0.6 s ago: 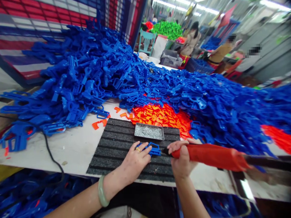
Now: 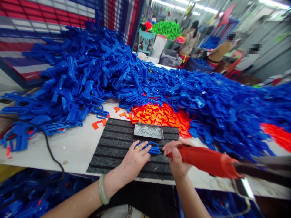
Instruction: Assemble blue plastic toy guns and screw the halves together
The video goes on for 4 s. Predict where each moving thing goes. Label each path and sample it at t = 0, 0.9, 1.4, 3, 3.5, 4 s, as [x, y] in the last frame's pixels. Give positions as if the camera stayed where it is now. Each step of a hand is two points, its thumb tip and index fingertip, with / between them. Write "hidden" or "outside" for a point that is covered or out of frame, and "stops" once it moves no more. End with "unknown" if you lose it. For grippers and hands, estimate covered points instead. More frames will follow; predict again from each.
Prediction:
red electric screwdriver: [206, 160] [205, 166] [193, 167] [166, 140] [191, 173] [181, 181]
assembled blue toy gun: [148, 148] [143, 151] [142, 151] [139, 153] [141, 151] [141, 151]
left hand: [150, 158]/[150, 158] [141, 167]/[143, 157] [137, 169]/[142, 160] [137, 169]/[142, 159] [138, 169]/[143, 160] [139, 170]/[142, 162]
right hand: [175, 146]/[183, 142] [174, 153]/[182, 144] [162, 154]/[169, 150] [144, 137]/[150, 133] [159, 160]/[166, 152] [150, 164]/[158, 160]

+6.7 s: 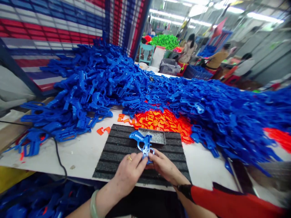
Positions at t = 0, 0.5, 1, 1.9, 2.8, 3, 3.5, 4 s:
blue toy gun inner half shell: [143, 143] [147, 165] [150, 162] [148, 160] [151, 156] [150, 154] stops
orange plastic trigger: [107, 130] [107, 129] [107, 132] [106, 134] [153, 164] [152, 161] stops
left hand: [143, 166]/[147, 160] [102, 130]/[106, 129] [100, 130]/[103, 129] [107, 134]/[109, 136] [153, 174]/[155, 168] [151, 169]/[154, 163] [151, 165]/[153, 160] [150, 166]/[153, 163]
right hand: [149, 152]/[145, 152] [158, 155]/[158, 154] [159, 158]/[158, 148] [161, 156]/[158, 149] [157, 165]/[155, 165] [156, 161]/[154, 160] stops

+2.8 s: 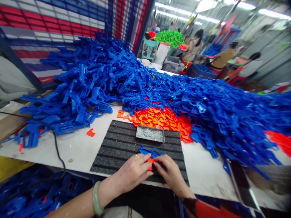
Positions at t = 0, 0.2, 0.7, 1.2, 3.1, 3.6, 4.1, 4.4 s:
blue toy gun inner half shell: [149, 153] [148, 151] [147, 150] [147, 150] hidden [142, 149] [145, 160] [144, 160]
blue toy gun cover half shell: hidden hidden hidden hidden hidden [153, 148] [146, 157] [144, 157]
left hand: [150, 171]/[152, 165] [149, 166]/[152, 160] [149, 162]/[151, 158] [147, 163]/[150, 160] unknown
right hand: [155, 163]/[152, 162] [154, 159]/[152, 158] stops

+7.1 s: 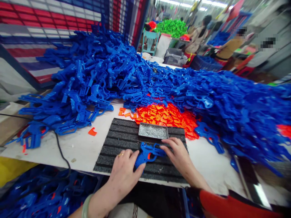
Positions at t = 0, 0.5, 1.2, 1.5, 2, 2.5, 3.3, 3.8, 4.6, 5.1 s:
left hand: [142, 159]/[140, 150] [148, 129]/[146, 130] [146, 140]/[148, 137] [138, 158]/[141, 157] [134, 167]/[136, 167] [134, 163]/[135, 165] [135, 165]/[140, 162] [148, 130]/[146, 130] [149, 128]/[147, 131] [144, 143]/[146, 140]
right hand: [162, 145]/[160, 140] [157, 131]/[157, 133] [157, 138]/[154, 137] [149, 157]/[147, 156] [146, 160]/[143, 158] [157, 134]/[154, 131] [158, 130]/[155, 129] [159, 130]/[155, 129] [158, 149]/[155, 147] [156, 148]/[154, 147]

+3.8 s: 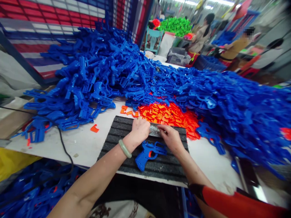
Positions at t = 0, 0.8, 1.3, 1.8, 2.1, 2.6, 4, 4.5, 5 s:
red electric screwdriver: [241, 205] [241, 205] [241, 205] [241, 205] [241, 205] [241, 205] [241, 205] [256, 181] [220, 153]
blue toy gun cover half shell: [147, 151] [147, 151] [147, 151] [147, 151] [147, 151] [147, 151] [147, 151] [156, 148] [156, 147]
left hand: [150, 129]/[147, 129] [151, 127]/[148, 129] [146, 141]/[147, 139] [143, 141]/[143, 142] [143, 142]/[144, 143] [143, 137]/[146, 135] [152, 136]/[152, 137] [157, 158]/[156, 159] [156, 157]/[157, 159]
right hand: [160, 129]/[156, 128] [159, 147]/[156, 146] [157, 147]/[155, 146] [158, 131]/[157, 130] [159, 130]/[158, 131] [168, 134]/[166, 132] [178, 147]/[173, 146] [201, 161]/[219, 152] [182, 141]/[192, 140]

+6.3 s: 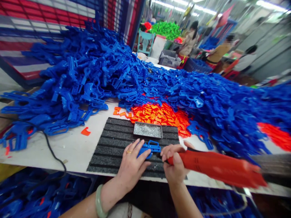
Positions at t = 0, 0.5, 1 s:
red electric screwdriver: [214, 166] [198, 158] [196, 147]
left hand: [147, 161]/[150, 153] [141, 170]/[144, 157] [140, 169]/[144, 158]
right hand: [174, 152]/[185, 143] [164, 148]/[172, 145] [167, 138]/[175, 136]

